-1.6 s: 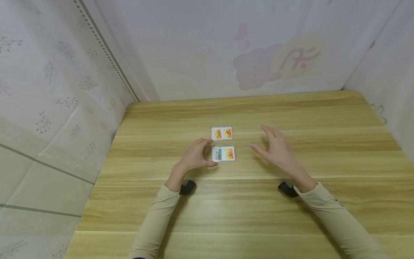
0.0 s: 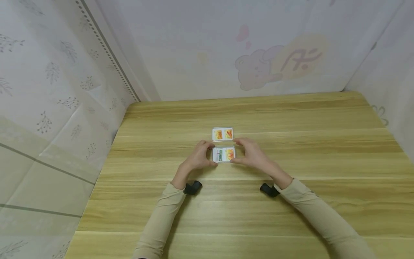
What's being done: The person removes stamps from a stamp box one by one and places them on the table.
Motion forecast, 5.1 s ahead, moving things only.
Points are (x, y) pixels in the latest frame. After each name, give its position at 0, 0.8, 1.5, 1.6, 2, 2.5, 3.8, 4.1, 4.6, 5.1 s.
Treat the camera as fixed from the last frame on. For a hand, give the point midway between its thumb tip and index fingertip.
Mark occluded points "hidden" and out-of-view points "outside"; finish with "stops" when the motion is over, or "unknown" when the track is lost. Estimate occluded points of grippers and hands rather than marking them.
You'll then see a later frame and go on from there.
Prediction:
clear plastic box lid: (224, 154) (224, 154) (224, 154) (224, 154) (224, 154) (224, 154) (228, 152) (231, 151) (240, 151) (247, 150)
right hand: (227, 152) (224, 153) (224, 156) (224, 156) (223, 156) (223, 156) (229, 152) (233, 152) (241, 151) (248, 150)

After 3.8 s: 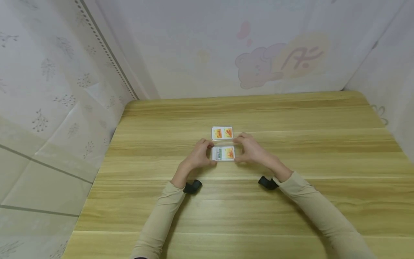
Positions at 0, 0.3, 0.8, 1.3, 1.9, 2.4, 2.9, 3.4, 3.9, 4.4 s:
clear plastic box lid: (228, 151) (231, 150) (240, 150) (247, 149) (256, 149) (263, 149) (268, 151) (275, 153) (283, 153) (290, 153)
right hand: (229, 151) (233, 151) (241, 151) (248, 150) (257, 149) (265, 150) (270, 153) (277, 154) (284, 155) (291, 155)

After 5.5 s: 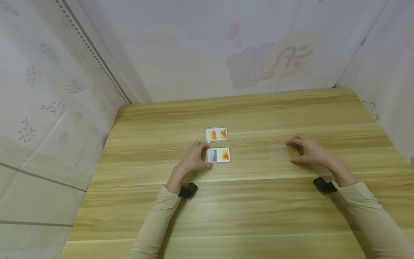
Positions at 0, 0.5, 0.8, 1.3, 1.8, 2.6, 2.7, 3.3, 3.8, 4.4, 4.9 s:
right hand: (286, 153) (285, 153) (285, 153) (279, 148) (268, 145) (252, 148) (250, 148) (238, 149) (232, 149) (224, 151) (219, 152)

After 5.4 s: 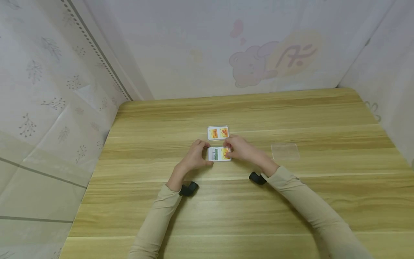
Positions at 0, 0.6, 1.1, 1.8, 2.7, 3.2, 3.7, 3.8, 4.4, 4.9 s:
orange and yellow stamp: (226, 153) (227, 153) (226, 153) (226, 153) (231, 153) (237, 151) (243, 149) (245, 149) (252, 148) (258, 148)
right hand: (220, 153) (221, 153) (221, 153) (221, 150) (226, 148) (232, 146) (239, 144) (240, 144) (249, 143) (255, 144)

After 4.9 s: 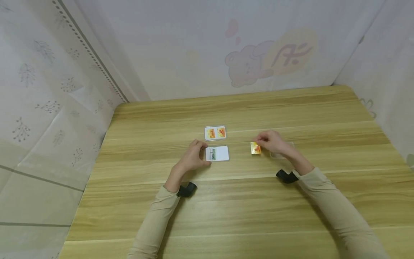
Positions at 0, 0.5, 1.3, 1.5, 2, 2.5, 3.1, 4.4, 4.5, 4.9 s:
right hand: (252, 143) (255, 144) (255, 146) (255, 146) (256, 146) (252, 144) (242, 144) (219, 145) (217, 146) (213, 149)

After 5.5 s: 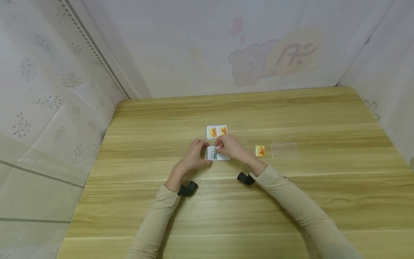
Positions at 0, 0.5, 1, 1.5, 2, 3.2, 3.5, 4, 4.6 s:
green and white stamp: (213, 153) (213, 153) (213, 153) (213, 153) (213, 153) (213, 152) (214, 151) (217, 150) (221, 150)
right hand: (211, 150) (210, 150) (211, 149) (211, 149) (211, 149) (212, 148) (212, 147) (213, 144) (217, 144)

